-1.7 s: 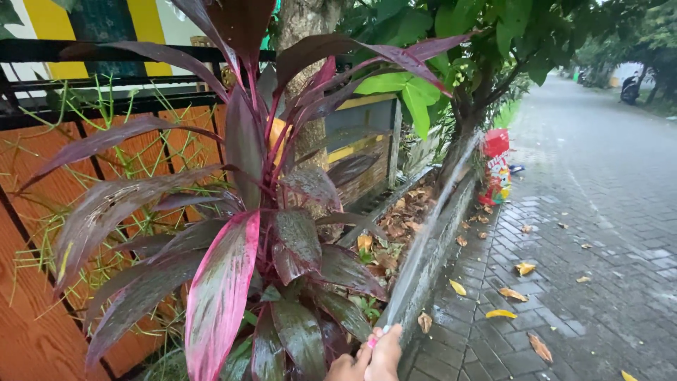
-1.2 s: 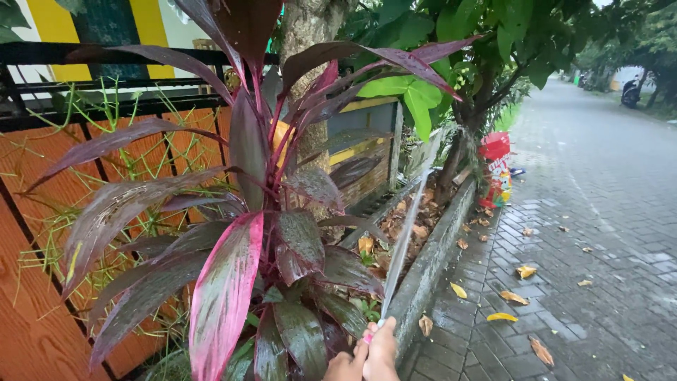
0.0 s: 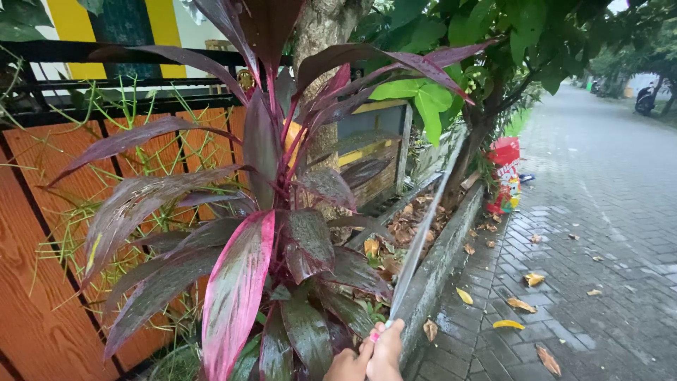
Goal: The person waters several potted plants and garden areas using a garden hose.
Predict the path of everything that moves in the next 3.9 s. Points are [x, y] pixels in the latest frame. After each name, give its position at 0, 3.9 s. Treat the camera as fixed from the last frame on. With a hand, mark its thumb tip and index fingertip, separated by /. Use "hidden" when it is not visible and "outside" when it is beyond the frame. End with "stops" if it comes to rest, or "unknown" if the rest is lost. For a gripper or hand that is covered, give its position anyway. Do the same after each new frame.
translucent garden hose with pink tip: [376, 336] [347, 248]
left hand: [371, 340]/[355, 363] [341, 248]/[331, 240]
right hand: [401, 319]/[380, 329] [369, 211]/[351, 234]

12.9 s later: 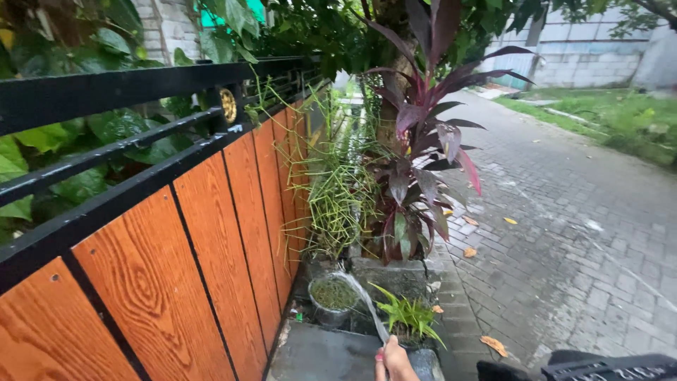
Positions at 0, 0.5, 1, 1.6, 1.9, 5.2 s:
translucent garden hose with pink tip: [381, 357] [399, 362] [420, 368] [424, 306] [418, 321] outside

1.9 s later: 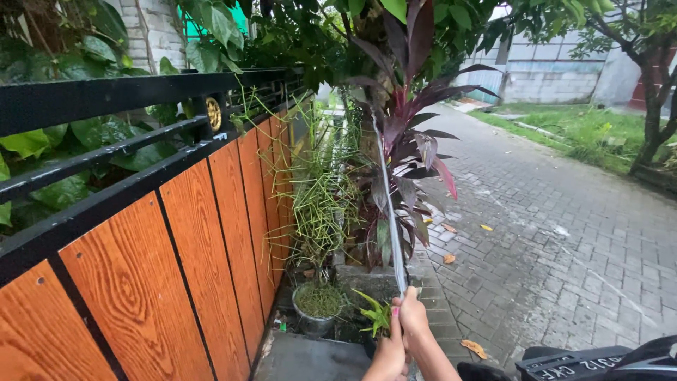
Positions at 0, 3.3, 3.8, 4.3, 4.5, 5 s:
translucent garden hose with pink tip: [397, 312] outside hidden hidden hidden hidden
right hand: [410, 287]/[396, 302] outside unknown

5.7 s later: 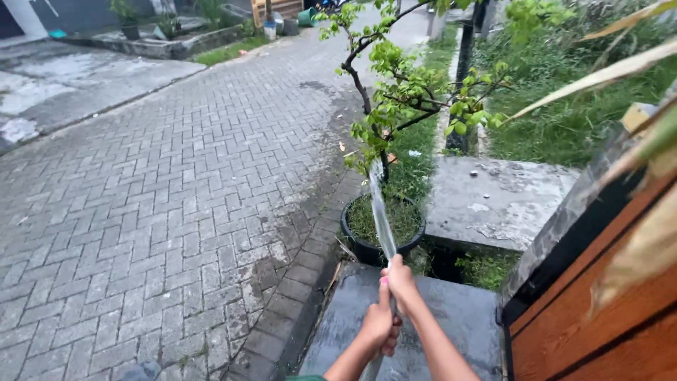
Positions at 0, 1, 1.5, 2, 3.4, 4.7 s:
translucent garden hose with pink tip: [390, 302] [387, 307] [388, 321] [397, 323] [391, 328] [388, 315]
left hand: [380, 280]/[391, 320] [380, 288]/[386, 327] [382, 303]/[385, 342] [393, 300]/[390, 341] [385, 311]/[393, 347] [384, 299]/[385, 336]
right hand: [398, 256]/[384, 275] [397, 271]/[383, 287] [397, 290]/[388, 303] [409, 295]/[397, 306] [395, 297]/[387, 308] [398, 287]/[392, 294]

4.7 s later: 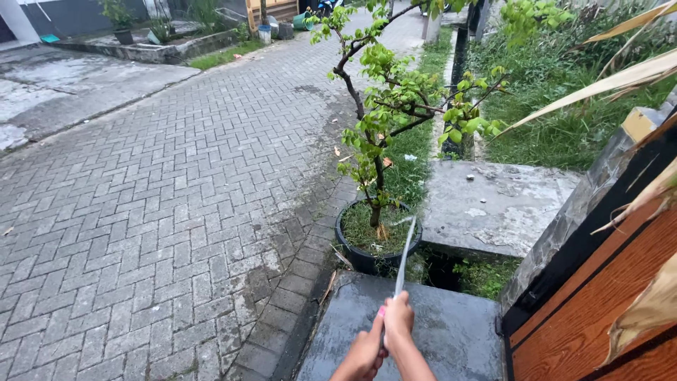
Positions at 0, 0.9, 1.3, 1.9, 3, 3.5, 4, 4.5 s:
translucent garden hose with pink tip: [383, 328] [385, 325] [373, 322] [394, 215] [420, 210] [382, 270] [394, 342] [393, 349]
left hand: [378, 312]/[380, 352] [381, 319]/[383, 331] [379, 321]/[371, 306] [385, 176]/[396, 221] [411, 208]/[417, 244] unknown
right hand: [394, 298]/[387, 305] [395, 291]/[381, 306] [380, 286]/[370, 302] [422, 136]/[400, 156] [444, 185]/[422, 196] [391, 234]/[381, 254] [404, 307]/[388, 324] [402, 314]/[389, 327]

